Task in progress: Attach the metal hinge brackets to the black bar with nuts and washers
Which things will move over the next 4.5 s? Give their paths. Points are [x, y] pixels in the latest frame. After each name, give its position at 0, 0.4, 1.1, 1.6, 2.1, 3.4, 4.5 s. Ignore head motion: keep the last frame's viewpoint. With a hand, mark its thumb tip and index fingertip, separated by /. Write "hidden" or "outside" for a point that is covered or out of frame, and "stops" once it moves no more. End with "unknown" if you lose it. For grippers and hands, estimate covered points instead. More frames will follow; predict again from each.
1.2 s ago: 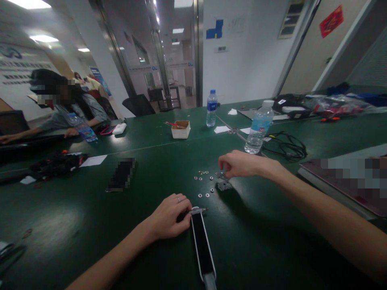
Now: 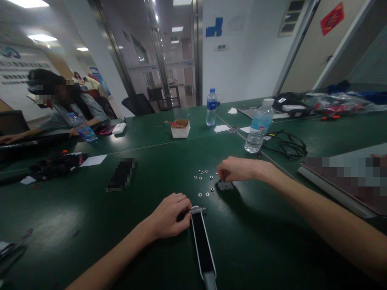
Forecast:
small metal nut: [217, 173] [217, 173] [217, 171] [206, 205] [206, 207] stops
right hand: [228, 182]/[222, 181] [228, 167]/[223, 168] [221, 175]/[219, 175] [213, 209]/[209, 208] [214, 212]/[210, 211] [212, 210]/[207, 207] [210, 214]/[206, 209]

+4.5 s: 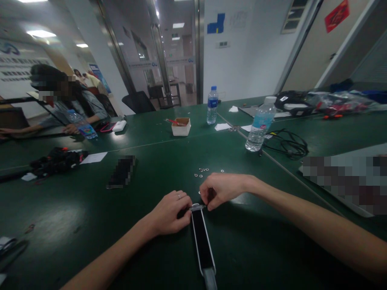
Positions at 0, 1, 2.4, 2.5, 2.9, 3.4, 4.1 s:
small metal nut: [204, 169] [204, 169] [209, 170] [208, 170] [202, 201] [203, 202] [206, 205]
right hand: [210, 211]/[207, 206] [206, 173]/[205, 173] [210, 177]/[213, 178] [208, 178]/[210, 179] [207, 205]/[209, 207] [208, 204]/[205, 204] [212, 209]/[203, 205]

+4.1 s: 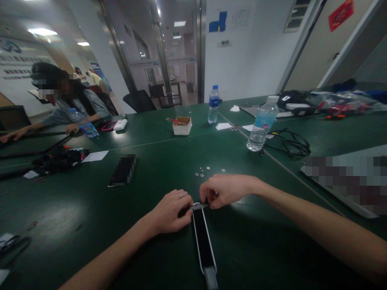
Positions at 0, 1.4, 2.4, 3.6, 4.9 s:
right hand: [213, 208]/[204, 204] [208, 212]/[202, 204] [207, 213]/[207, 206] [207, 172]/[199, 168] [210, 206]/[208, 206]

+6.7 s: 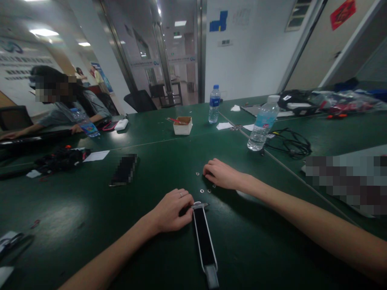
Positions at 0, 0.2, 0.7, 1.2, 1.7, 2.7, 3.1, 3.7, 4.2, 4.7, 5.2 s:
small silver washer: [204, 174] [204, 174] [202, 172] [190, 204] hidden hidden hidden hidden hidden hidden hidden
flat silver washer: [209, 191] [209, 191] [209, 191] hidden hidden hidden [209, 190] [209, 191] [210, 192] [209, 192] [203, 198]
left hand: [192, 210]/[191, 212] [191, 211]/[191, 212] [190, 210]/[191, 208] [187, 211]/[188, 208] [185, 212]/[187, 210] [184, 214]/[186, 211] [185, 213]/[187, 210] [187, 214]/[189, 208] [187, 214]/[189, 209] [187, 213]/[190, 209] [186, 209]/[188, 205]
right hand: [206, 176]/[205, 176] [207, 175]/[206, 177] [205, 175]/[202, 176] [190, 206]/[190, 204] [195, 206]/[190, 200] [211, 191]/[206, 189] [215, 193]/[212, 193] [214, 197]/[212, 195] [214, 197]/[212, 195] [213, 202]/[215, 199] [204, 204]/[209, 201]

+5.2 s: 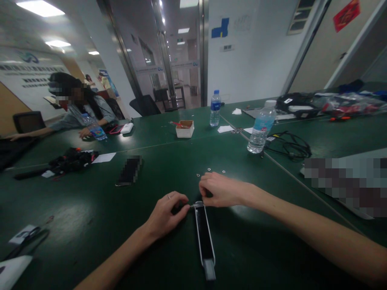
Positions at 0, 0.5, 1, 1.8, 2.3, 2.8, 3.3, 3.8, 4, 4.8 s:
flat silver washer: [202, 197] [192, 206] hidden hidden hidden hidden hidden hidden hidden hidden
left hand: [187, 208]/[189, 204] [189, 210]/[191, 210] [183, 208]/[188, 204] [187, 211]/[191, 207] [190, 211]/[192, 206] [190, 210]/[192, 205] [188, 204]/[188, 199] [194, 208]/[194, 210] [192, 209]/[192, 207] [189, 211]/[191, 207]
right hand: [203, 202]/[208, 200] [194, 211]/[196, 209] [208, 175]/[205, 172] [211, 176]/[210, 174] [214, 181]/[214, 181] [214, 184]/[210, 178] [209, 191]/[203, 180] [198, 211]/[195, 206] [195, 207]/[195, 198] [214, 207]/[215, 207]

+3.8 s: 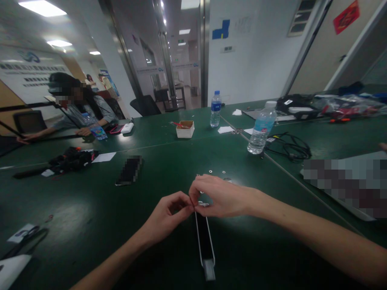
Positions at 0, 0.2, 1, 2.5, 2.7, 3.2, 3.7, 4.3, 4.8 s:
right hand: [198, 211]/[195, 205] [195, 207]/[195, 198] [214, 207]/[215, 207] [207, 196]/[207, 196] [207, 198]/[203, 196] [204, 202]/[201, 203] [206, 198]/[204, 196] [206, 194]/[202, 194] [204, 197]/[202, 196]

